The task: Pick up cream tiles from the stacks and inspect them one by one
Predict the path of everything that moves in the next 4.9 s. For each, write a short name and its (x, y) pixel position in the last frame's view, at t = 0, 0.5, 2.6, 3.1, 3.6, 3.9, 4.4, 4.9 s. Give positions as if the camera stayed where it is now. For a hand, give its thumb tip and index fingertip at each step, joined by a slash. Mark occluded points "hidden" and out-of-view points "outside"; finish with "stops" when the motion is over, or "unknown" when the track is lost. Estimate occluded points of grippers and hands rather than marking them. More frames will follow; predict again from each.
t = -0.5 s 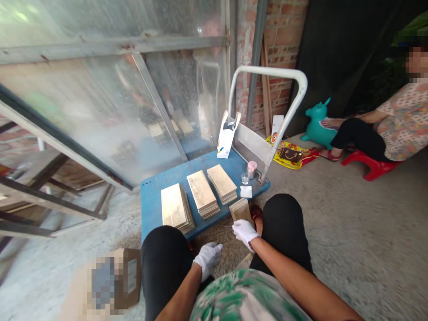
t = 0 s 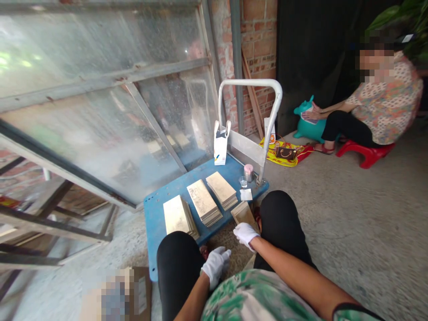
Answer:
cream rectangular tile: (221, 186) (221, 186) (218, 180) (216, 177) (214, 175) (223, 172) (238, 177) (235, 206)
left hand: (233, 248)/(228, 248) (246, 248)/(244, 243) (229, 193)/(226, 193) (229, 188)/(228, 187) (229, 189)/(227, 187) (224, 189)/(221, 188) (221, 186)/(218, 186) (219, 184)/(218, 182)

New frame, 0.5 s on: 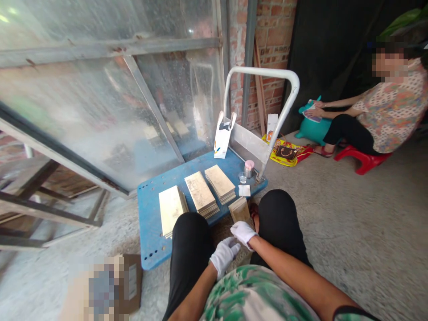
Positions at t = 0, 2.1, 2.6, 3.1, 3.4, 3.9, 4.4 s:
cream rectangular tile: (219, 180) (218, 173) (217, 171) (215, 168) (225, 166) (241, 173) (234, 201)
left hand: (245, 245)/(242, 239) (229, 188)/(225, 187) (230, 182)/(228, 182) (230, 183)/(227, 182) (224, 183)/(221, 182) (221, 180)/(218, 180) (220, 178)/(218, 176)
right hand: (231, 230)/(231, 232) (231, 183)/(233, 186) (230, 173)/(230, 174) unknown

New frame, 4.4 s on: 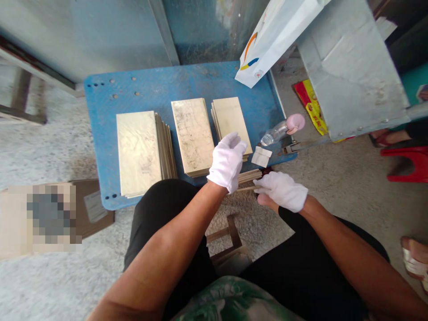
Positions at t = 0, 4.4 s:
cream rectangular tile: (232, 125) (264, 231)
left hand: (246, 143)/(240, 132) (243, 141)/(237, 141)
right hand: (259, 190)/(257, 185) (307, 210)/(301, 202)

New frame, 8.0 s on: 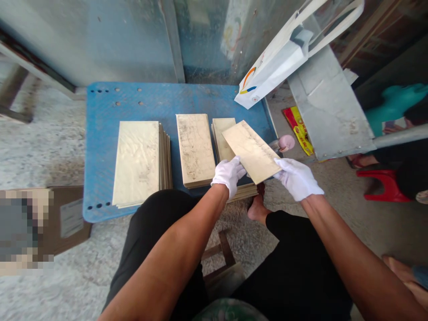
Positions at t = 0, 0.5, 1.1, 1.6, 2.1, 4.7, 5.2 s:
cream rectangular tile: (253, 152) (267, 164) (303, 213) (243, 218) (243, 206) hidden hidden
cream rectangular tile: (225, 138) (225, 138) (225, 138) (225, 138) (225, 138) (241, 146) (255, 170)
left hand: (241, 155)/(241, 155) (259, 166)/(259, 164) (254, 191)/(248, 194) (247, 187)/(244, 183) (245, 190)/(245, 184) unknown
right hand: (276, 161)/(278, 162) (295, 184)/(289, 176) (347, 219)/(345, 204) (253, 219)/(252, 210) (251, 208)/(250, 207) (261, 157)/(260, 158) (282, 190)/(277, 191)

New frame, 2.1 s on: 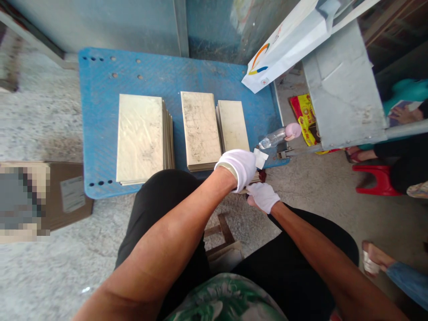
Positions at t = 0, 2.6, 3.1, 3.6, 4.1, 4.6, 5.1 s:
cream rectangular tile: (233, 127) (249, 128) (263, 154) (293, 169) (298, 170) (269, 186) (254, 188)
right hand: (252, 193)/(250, 192) (268, 142)/(266, 143) (287, 175)/(281, 176) (315, 157)/(306, 152) (299, 176)/(292, 167) (269, 196)/(267, 193) (254, 198)/(249, 190)

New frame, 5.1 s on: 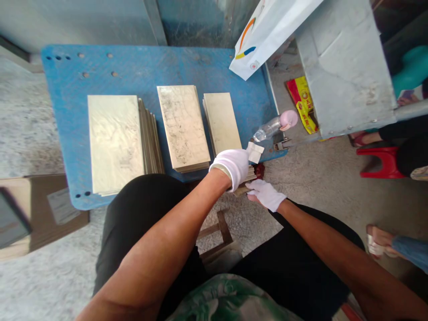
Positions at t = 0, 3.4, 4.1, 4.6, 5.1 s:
cream rectangular tile: (223, 123) (244, 135) (284, 174) (277, 195) (242, 193)
left hand: (245, 166)/(244, 162) (237, 125)/(239, 125) (274, 186)/(273, 182) (265, 202)/(267, 198) (244, 178)/(246, 173)
right hand: (250, 195)/(245, 187) (270, 158)/(265, 160) (306, 154)/(305, 142) (287, 195)/(282, 185) (249, 196)/(246, 188)

